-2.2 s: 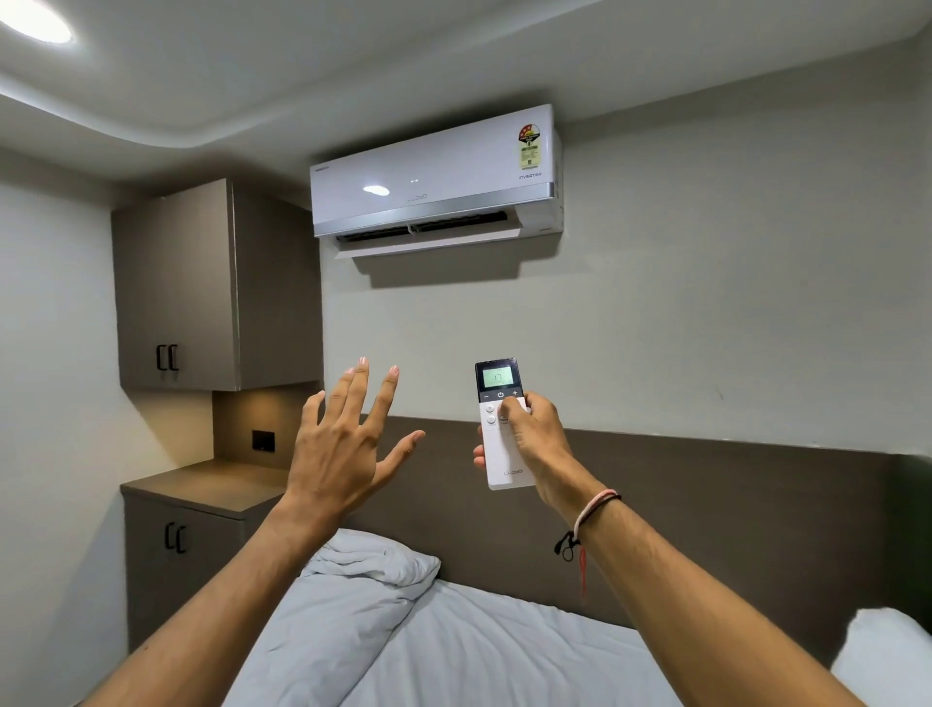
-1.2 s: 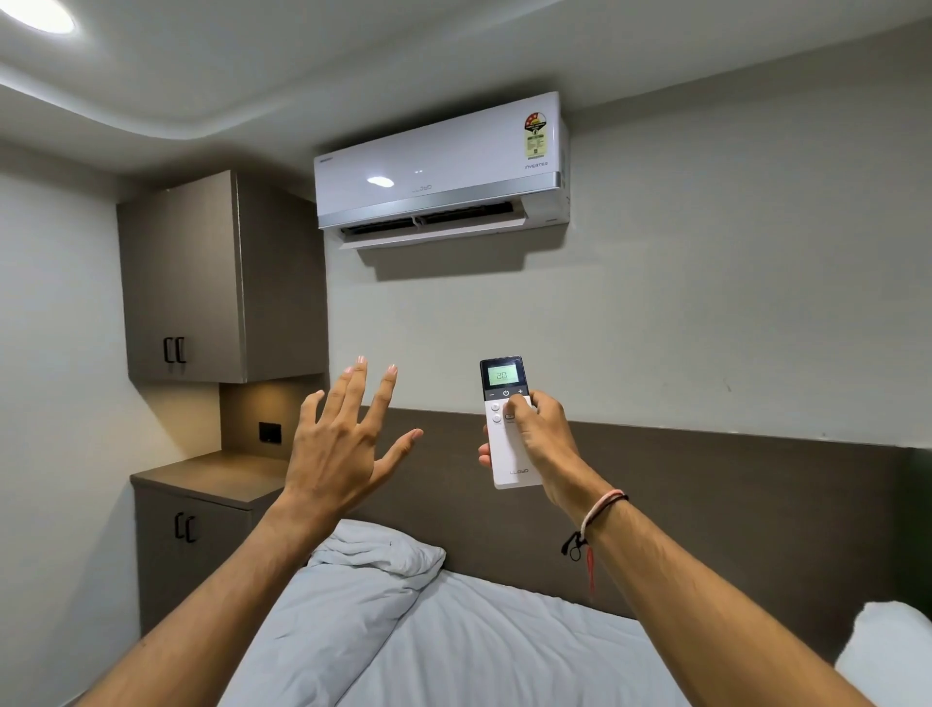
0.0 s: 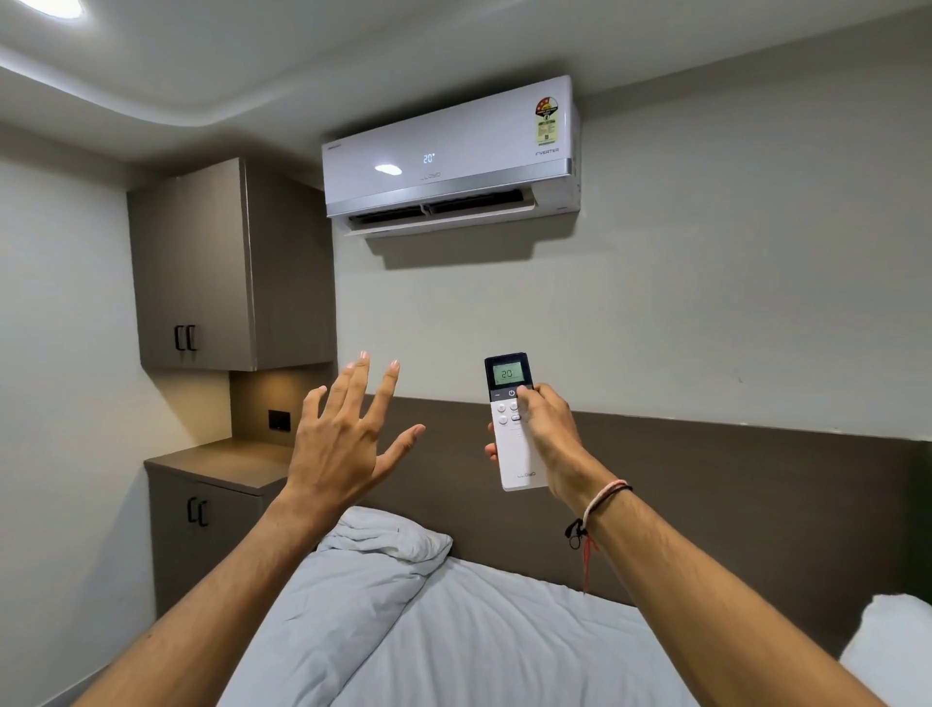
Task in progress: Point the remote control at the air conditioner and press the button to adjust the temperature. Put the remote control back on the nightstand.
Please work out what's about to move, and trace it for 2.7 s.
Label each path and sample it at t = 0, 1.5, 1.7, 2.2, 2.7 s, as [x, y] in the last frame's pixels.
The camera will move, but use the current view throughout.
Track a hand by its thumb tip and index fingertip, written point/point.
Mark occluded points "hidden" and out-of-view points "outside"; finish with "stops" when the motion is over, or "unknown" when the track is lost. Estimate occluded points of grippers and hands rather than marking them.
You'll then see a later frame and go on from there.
white and black remote control: [515, 421] [524, 432] [532, 434] [639, 490] outside
left hand: [417, 424]/[388, 373] [417, 433]/[389, 382] [427, 436]/[399, 383] [528, 479]/[503, 422] outside/[732, 638]
right hand: [522, 393]/[510, 403] [493, 424]/[531, 392] [508, 426]/[530, 406] [613, 479]/[632, 458] outside

